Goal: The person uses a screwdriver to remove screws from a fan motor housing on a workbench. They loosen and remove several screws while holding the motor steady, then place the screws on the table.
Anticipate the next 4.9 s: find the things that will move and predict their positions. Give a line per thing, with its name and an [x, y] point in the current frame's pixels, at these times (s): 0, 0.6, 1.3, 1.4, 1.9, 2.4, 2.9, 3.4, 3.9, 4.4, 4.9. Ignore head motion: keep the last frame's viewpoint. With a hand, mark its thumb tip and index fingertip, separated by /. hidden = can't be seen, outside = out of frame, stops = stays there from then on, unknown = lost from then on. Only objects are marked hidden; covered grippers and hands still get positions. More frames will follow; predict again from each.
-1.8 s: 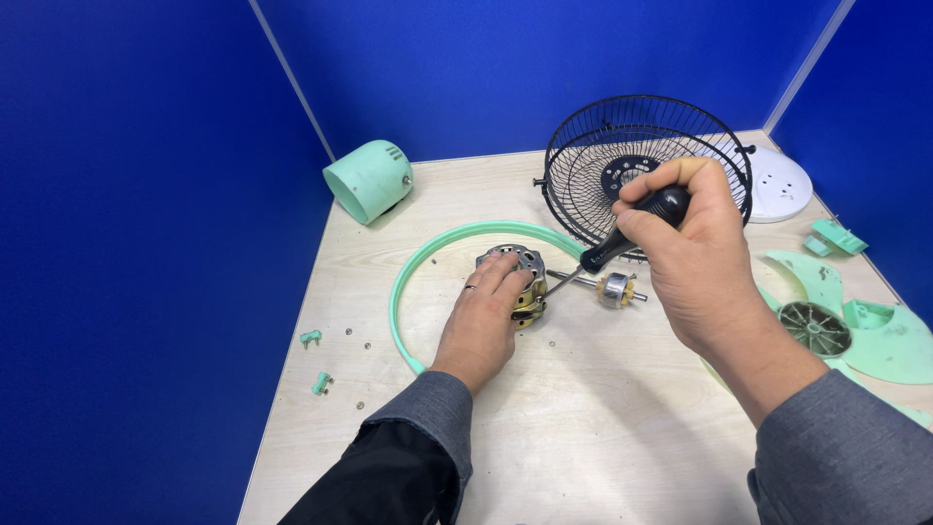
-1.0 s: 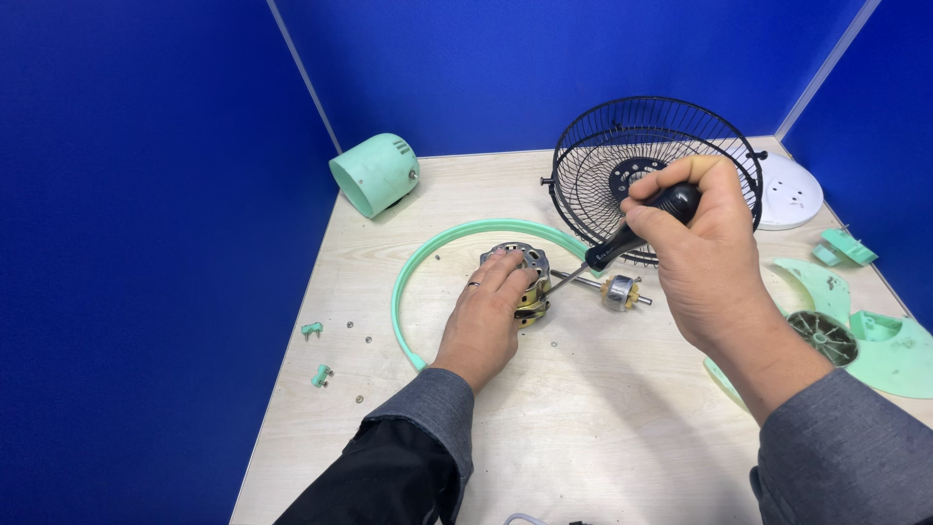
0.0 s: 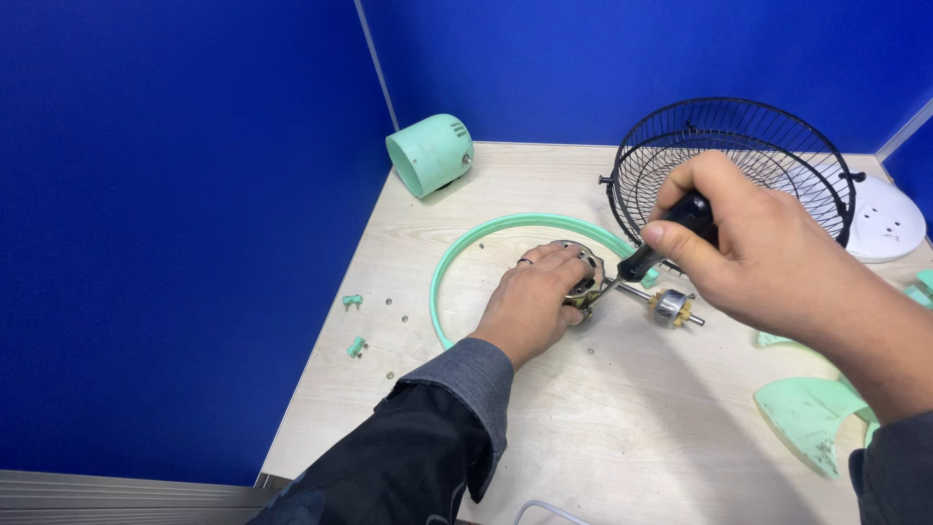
black-handled screwdriver: [646, 255] [652, 259] [645, 257] [634, 260] [635, 254] [637, 256] [640, 250] [616, 259] [612, 256] [620, 246] [614, 254]
left hand: [577, 321]/[587, 276] [582, 314]/[595, 273] [574, 315]/[587, 276] [574, 314]/[589, 274] [576, 311]/[589, 273] [572, 309]/[586, 275] [570, 303]/[587, 272] [619, 301]/[611, 294] [621, 294]/[609, 290] [616, 294]/[603, 291] [613, 300]/[595, 293]
right hand: [652, 234]/[675, 211] [664, 263]/[671, 243] [664, 254]/[651, 240] [647, 262]/[641, 241] [631, 231]/[636, 216] [663, 255]/[672, 242] [645, 222]/[648, 193] [618, 272]/[611, 232] [625, 237]/[644, 224] [642, 220]/[669, 212] [639, 237]/[668, 228]

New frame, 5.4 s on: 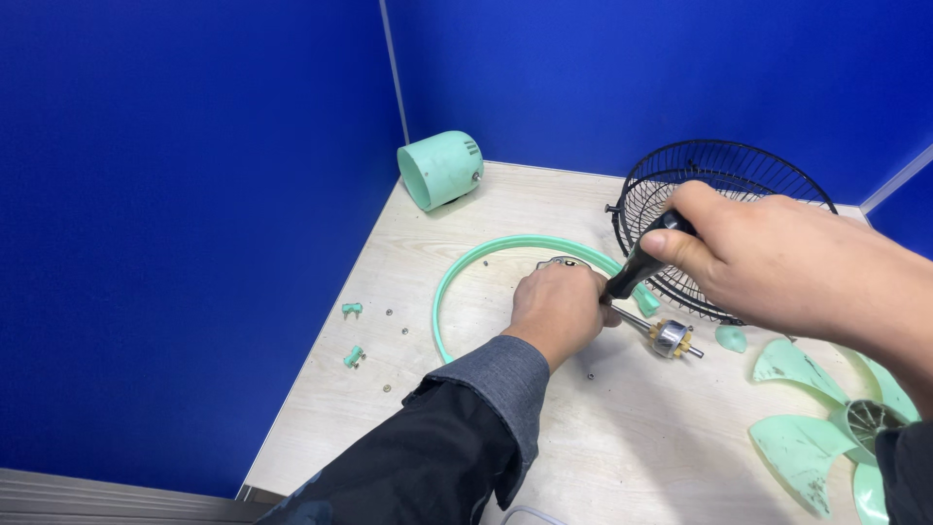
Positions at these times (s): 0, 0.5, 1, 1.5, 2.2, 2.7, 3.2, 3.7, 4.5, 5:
black-handled screwdriver: [634, 270] [643, 272] [641, 269] [643, 283] [642, 280] [649, 282] [640, 264] [637, 264] stops
metal fan motor housing: [564, 295] [569, 296] [580, 291] [579, 293] [574, 289] [567, 291] [556, 290] [556, 288] [547, 282] [545, 286]
left hand: [616, 322]/[604, 313] [587, 313]/[604, 304] [567, 307]/[613, 291] [581, 311]/[612, 293] [617, 318]/[608, 303] [586, 305]/[607, 299] [615, 302]/[610, 297] [610, 303]/[604, 294] [607, 303]/[600, 291] [602, 304]/[593, 295]
right hand: [664, 247]/[695, 242] [669, 270]/[646, 248] [673, 272]/[655, 253] [656, 275]/[656, 278] [627, 288]/[627, 263] [666, 291]/[667, 270] [649, 228]/[682, 204] [638, 242]/[662, 214] [663, 257]/[668, 248] [658, 251]/[682, 242]

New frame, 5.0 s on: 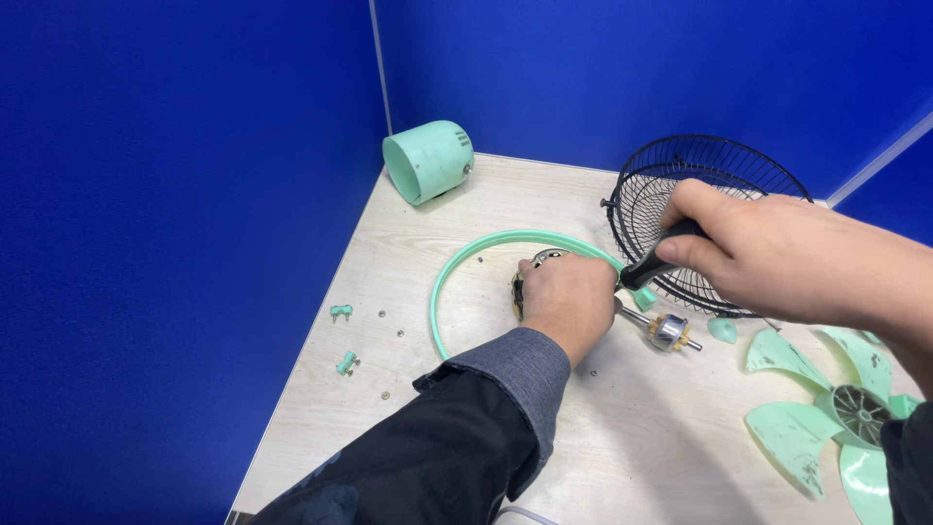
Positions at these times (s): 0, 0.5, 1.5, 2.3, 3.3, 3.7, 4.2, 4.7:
black-handled screwdriver: [646, 267] [656, 267] [651, 258] [671, 276] [657, 250] [663, 272] [667, 271] [677, 270]
metal fan motor housing: [550, 286] [553, 286] [557, 278] [572, 294] stops
left hand: [609, 303]/[598, 293] [611, 301]/[604, 295] [613, 297]/[605, 292] [579, 296]/[610, 289] [615, 299]/[606, 285] [613, 300]/[608, 286] [571, 317]/[586, 252] [569, 318]/[588, 254]
right hand: [674, 249]/[695, 240] [679, 239]/[716, 241] [650, 226]/[679, 205] [679, 282]/[669, 223] [670, 219]/[660, 179] [662, 255]/[641, 249] [713, 268]/[687, 270] [683, 243]/[680, 207]

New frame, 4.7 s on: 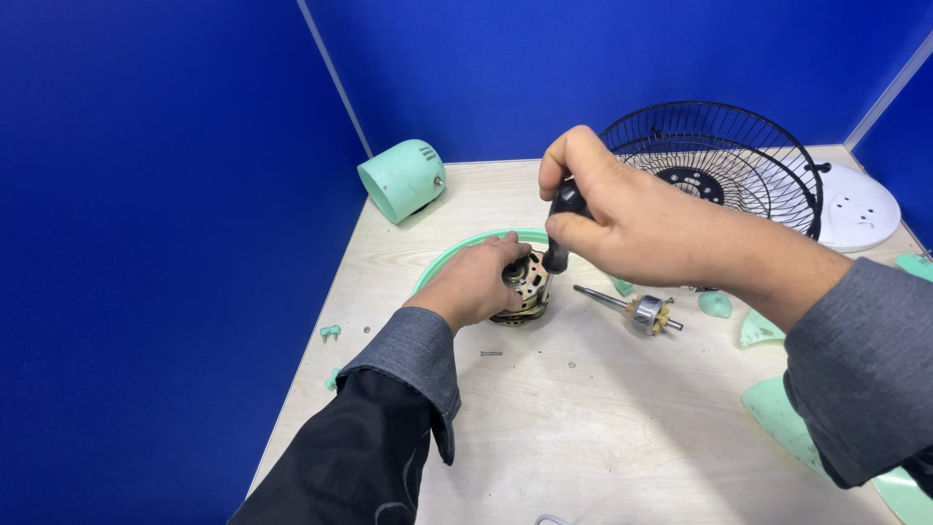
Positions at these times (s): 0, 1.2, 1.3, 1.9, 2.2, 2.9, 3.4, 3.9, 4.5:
right hand: [551, 221]/[556, 189] [596, 248]/[582, 247] [575, 243]/[556, 226] [523, 217]/[536, 188] [567, 224]/[572, 222] [531, 252]/[520, 228] [557, 260]/[542, 248] [578, 240]/[570, 237] [556, 216]/[586, 206]

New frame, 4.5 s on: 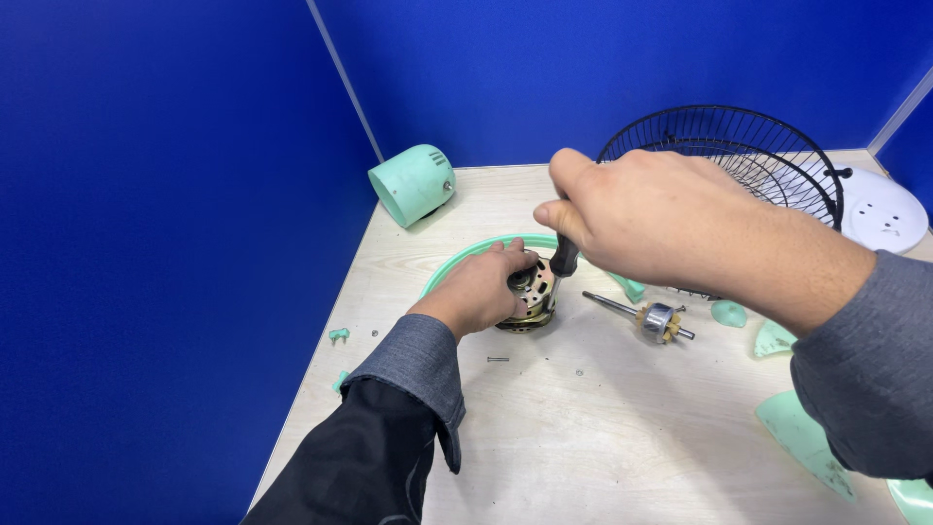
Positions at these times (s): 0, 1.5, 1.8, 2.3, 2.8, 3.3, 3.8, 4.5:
black-handled screwdriver: [566, 254] [551, 259] [548, 252] [568, 254] [562, 244] [568, 246] [553, 234] [543, 228]
left hand: [519, 315]/[537, 256] [515, 308]/[537, 259] [505, 305]/[540, 260] [510, 296]/[538, 264] [515, 294]/[538, 256] [510, 297]/[538, 256] [513, 297]/[542, 250] [518, 298]/[542, 250]
right hand: [562, 224]/[593, 214] [555, 256]/[552, 235] [531, 238]/[557, 208] [572, 228]/[570, 206] [542, 186]/[571, 158] [595, 241]/[585, 230] [553, 213]/[538, 182] [544, 207]/[535, 172]

